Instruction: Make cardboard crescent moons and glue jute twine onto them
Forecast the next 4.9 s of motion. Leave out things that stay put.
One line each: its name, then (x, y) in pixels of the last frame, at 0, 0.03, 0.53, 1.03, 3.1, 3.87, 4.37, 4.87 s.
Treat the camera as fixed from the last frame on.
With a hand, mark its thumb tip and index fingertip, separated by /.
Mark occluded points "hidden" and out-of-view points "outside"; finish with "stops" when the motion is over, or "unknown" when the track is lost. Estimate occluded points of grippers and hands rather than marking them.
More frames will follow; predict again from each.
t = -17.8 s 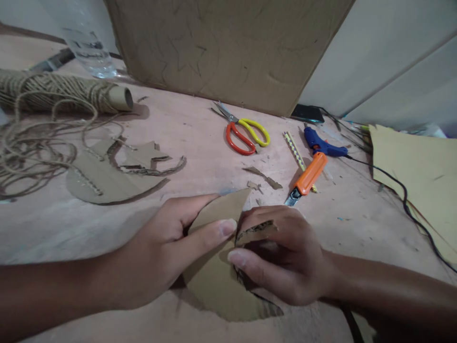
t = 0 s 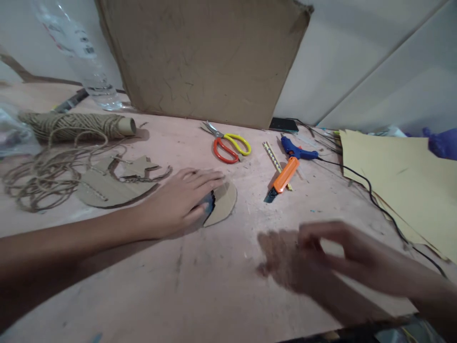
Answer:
plain cardboard crescent moon: (223, 198) (223, 198) (227, 192) (203, 194) (188, 189) (193, 170) (183, 180) (182, 188)
red and yellow scissors: (225, 142) (225, 142) (225, 142) (225, 142) (229, 152) (248, 169) (270, 190) (258, 182)
left hand: (206, 201)/(224, 187) (208, 200)/(225, 189) (215, 206)/(230, 190) (218, 199)/(204, 190) (196, 175)/(212, 172) (193, 160)/(193, 158) (193, 156)/(200, 161) (204, 162)/(204, 174)
right hand: (297, 226)/(309, 242) (297, 226)/(309, 242) (219, 236)/(216, 222) (234, 233)/(218, 224) (238, 164)/(239, 149) unknown

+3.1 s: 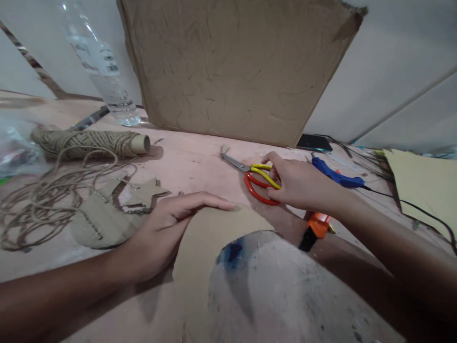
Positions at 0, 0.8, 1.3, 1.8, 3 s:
plain cardboard crescent moon: (204, 235) (211, 204) (199, 228) (197, 242) (187, 248)
red and yellow scissors: (253, 174) (284, 206) (332, 257) (325, 257) (325, 262)
left hand: (215, 213)/(236, 209) (212, 191)/(212, 187) (214, 194)/(222, 199) (229, 205)/(227, 215) (181, 173)/(192, 172)

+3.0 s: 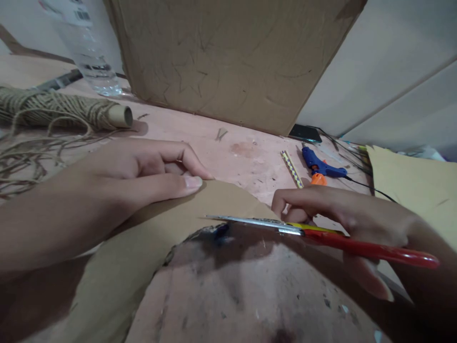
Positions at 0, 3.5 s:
plain cardboard crescent moon: (168, 224) (198, 183)
left hand: (163, 142)/(177, 145) (219, 160)/(210, 151)

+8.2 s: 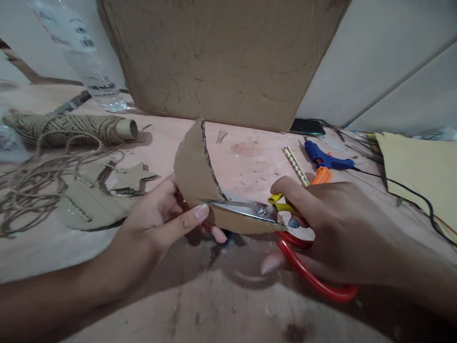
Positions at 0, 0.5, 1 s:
right hand: (262, 234)/(275, 206) (259, 238)/(276, 206) (262, 249)/(274, 204)

